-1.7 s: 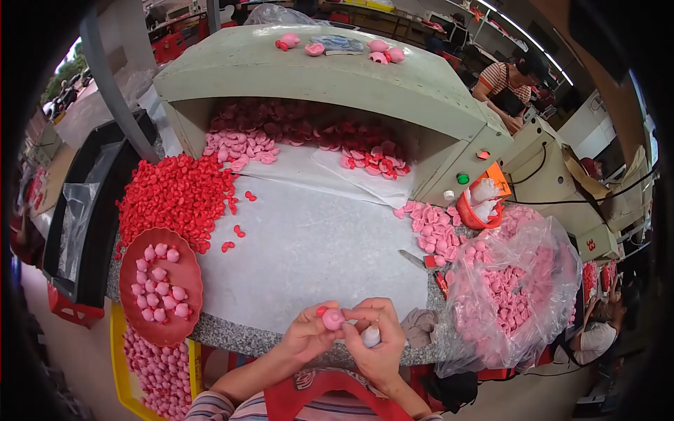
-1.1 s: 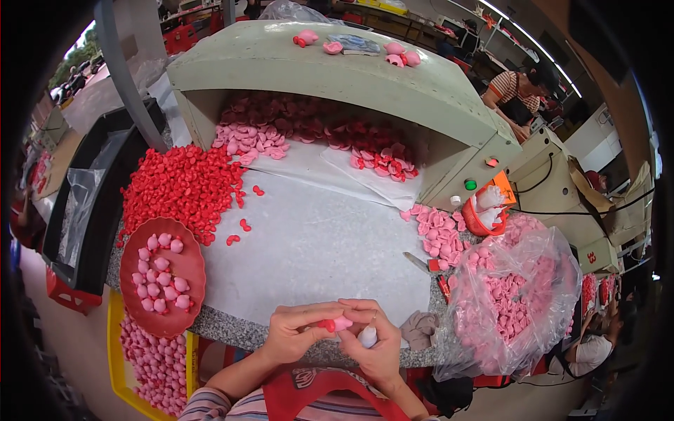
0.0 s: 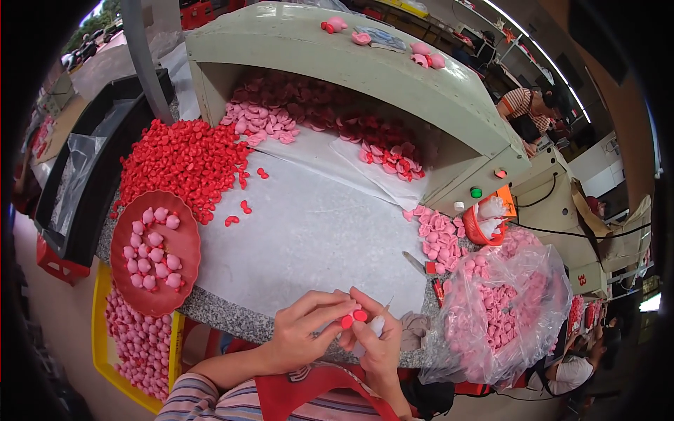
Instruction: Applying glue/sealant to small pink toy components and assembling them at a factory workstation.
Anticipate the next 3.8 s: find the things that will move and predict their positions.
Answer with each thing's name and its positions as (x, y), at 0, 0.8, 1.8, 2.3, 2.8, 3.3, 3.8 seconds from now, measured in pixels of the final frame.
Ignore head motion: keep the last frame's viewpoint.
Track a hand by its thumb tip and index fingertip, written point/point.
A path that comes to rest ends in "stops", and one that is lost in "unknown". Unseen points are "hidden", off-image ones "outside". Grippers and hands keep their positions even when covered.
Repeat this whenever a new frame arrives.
pink round toy with red feet: (354, 317) (359, 303) (355, 324) (357, 321) (287, 290) (292, 292) (312, 310)
small white glue bottle: (372, 332) (367, 332) (418, 331) (389, 344) (435, 316) (402, 317) (353, 323)
grey cloth rag: (415, 330) (415, 330) (401, 336) (365, 340) (404, 312) (398, 315) (398, 315)
left hand: (340, 321)/(352, 302) (343, 312)/(352, 301) (344, 321)/(363, 309) (350, 325)/(363, 307) (276, 288)/(290, 274) (288, 302)/(294, 275) (313, 327)/(312, 296)
right hand: (353, 319)/(353, 292) (368, 306)/(361, 287) (406, 331)/(415, 326) (364, 336)/(373, 329) (427, 304)/(432, 302) (387, 308)/(392, 304) (327, 316)/(326, 304)

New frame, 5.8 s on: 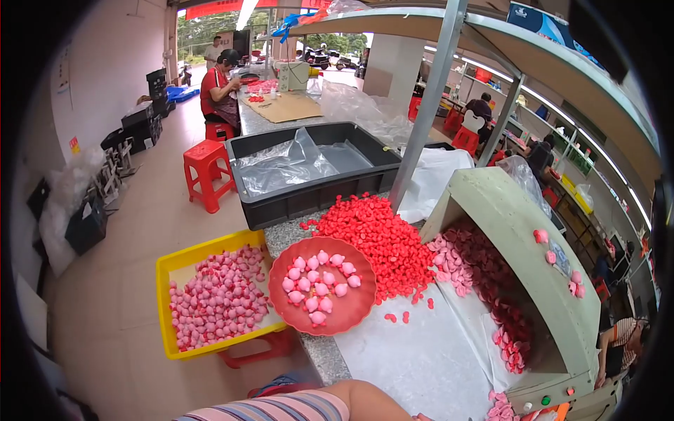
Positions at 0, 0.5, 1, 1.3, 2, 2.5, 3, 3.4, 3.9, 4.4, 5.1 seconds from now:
pink round toy with red feet: hidden hidden (289, 315) (268, 299) (304, 291) stops
red scalloped plate of pink toys: (321, 285) (328, 285) (274, 291) (291, 282) (328, 276) stops
pink toy half shell with red feet: hidden hidden hidden hidden hidden hidden (440, 394) (427, 391) (428, 403) (427, 414) (427, 415)
right hand: (416, 420)/(415, 417) (420, 420)/(419, 419) (409, 410)/(408, 408) (409, 411)/(408, 409) outside/(432, 420) outside outside outside outside outside outside

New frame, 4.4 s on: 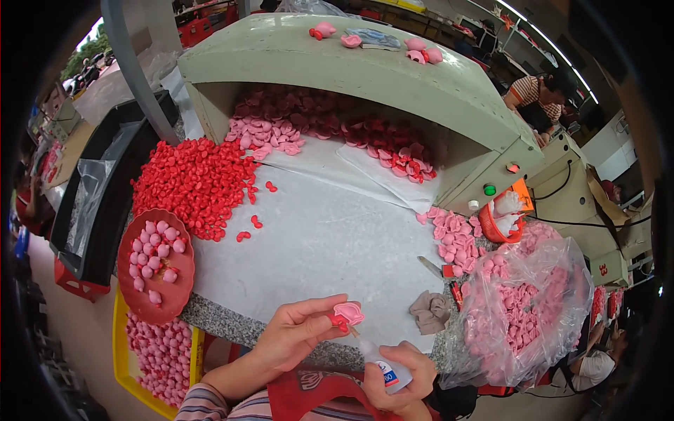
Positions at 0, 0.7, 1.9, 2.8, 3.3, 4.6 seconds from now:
left hand: (328, 318)/(344, 296) (328, 321)/(344, 298) (331, 325)/(344, 302) (329, 325)/(342, 300) (328, 328)/(341, 302) (326, 332)/(335, 301)

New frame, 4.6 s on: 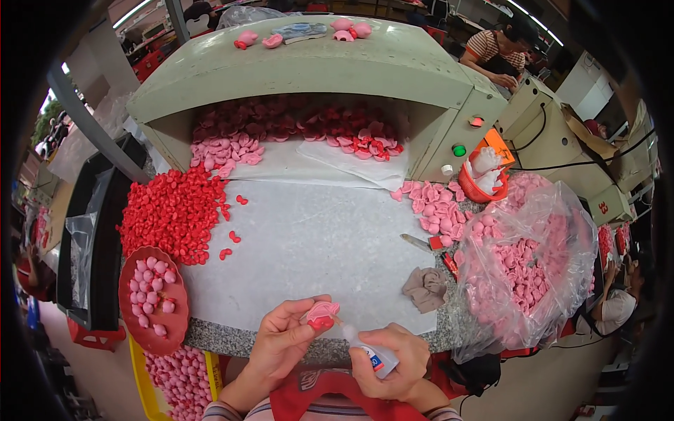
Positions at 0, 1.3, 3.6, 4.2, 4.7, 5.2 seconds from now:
small white glue bottle: (372, 355) (381, 356) (366, 368) (416, 326) (417, 315) (376, 368)
pink toy half shell with red feet: (321, 314) hidden (316, 314) (323, 304) (330, 301) (322, 307)
right hand: (355, 346)/(367, 333) (364, 348)/(377, 335) (348, 363)/(358, 347) (404, 321)/(407, 303) (414, 321)/(414, 303) (360, 364)/(372, 344)

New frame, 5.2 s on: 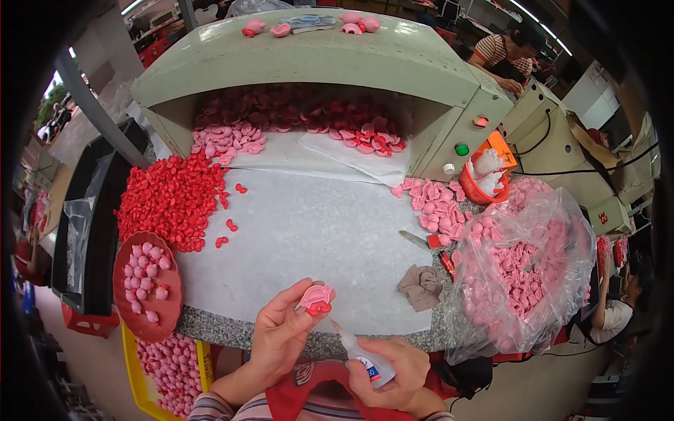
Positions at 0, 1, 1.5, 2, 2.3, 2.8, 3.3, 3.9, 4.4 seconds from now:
small white glue bottle: (369, 363) (376, 357) (367, 358) (368, 356) (391, 290) (400, 192) (381, 249) (388, 310) (364, 337)
pink toy half shell with red feet: (317, 299) (316, 299) (316, 301) (317, 300) (309, 292) (306, 295) (320, 288) (327, 285) (325, 306)
plain pink toy half shell: hidden hidden hidden hidden hidden hidden (371, 244) (354, 288) (334, 307)
left hand: (308, 314)/(310, 279) (308, 315)/(307, 277) (308, 316)/(308, 280) (309, 316)/(309, 280) (298, 304)/(303, 277) (293, 302)/(302, 282) (305, 293)/(317, 274) (309, 296)/(317, 270) (318, 318)/(323, 292)
right hand: (352, 359)/(366, 338) (359, 353)/(372, 334) (351, 353)/(362, 336) (353, 353)/(363, 332) (387, 292)/(393, 271) (395, 197)/(405, 192) (373, 246)/(380, 242) (358, 298)/(363, 277) (334, 319)/(342, 300)

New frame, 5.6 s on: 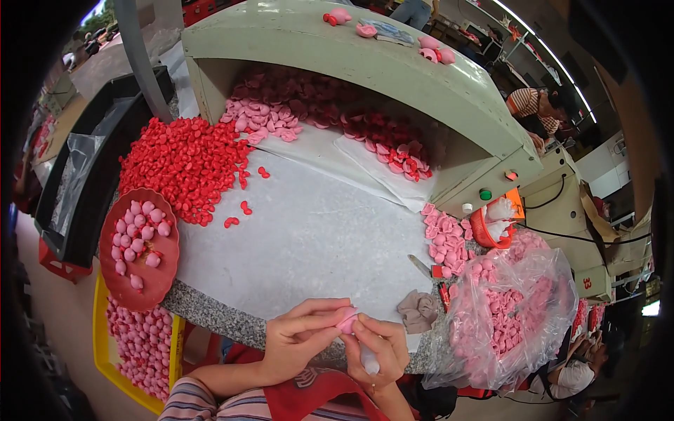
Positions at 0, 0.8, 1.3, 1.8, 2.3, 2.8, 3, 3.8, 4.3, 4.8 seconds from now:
small white glue bottle: (369, 360) (362, 368) (361, 368) (383, 341) (380, 332) (368, 343) (369, 342) (364, 334) (356, 339) (357, 342)
pink toy half shell with red feet: (343, 320) (341, 322) (337, 322) (337, 320) (339, 325) (341, 315) (341, 317) (336, 310) (328, 300) (326, 303)
plain pink toy half shell: (350, 322) (346, 323) (342, 323) (337, 317) (337, 321) (335, 315) (335, 317) (330, 310) (323, 304) (322, 308)
left hand: (334, 334)/(345, 315) (333, 332)/(342, 314) (330, 331)/(341, 314) (316, 311)/(337, 299) (331, 333)/(340, 307) (329, 316)/(343, 299) (330, 323)/(344, 301) (327, 312)/(339, 304) (311, 303)/(330, 295) (316, 312)/(327, 295)
right hand: (346, 329)/(357, 322) (341, 333)/(350, 331) (339, 335)/(348, 326) (349, 330)/(358, 320) (350, 326)/(356, 319) (332, 332)/(359, 316) (335, 332)/(358, 316) (332, 323)/(348, 311) (335, 319)/(343, 314) (336, 323)/(344, 318)

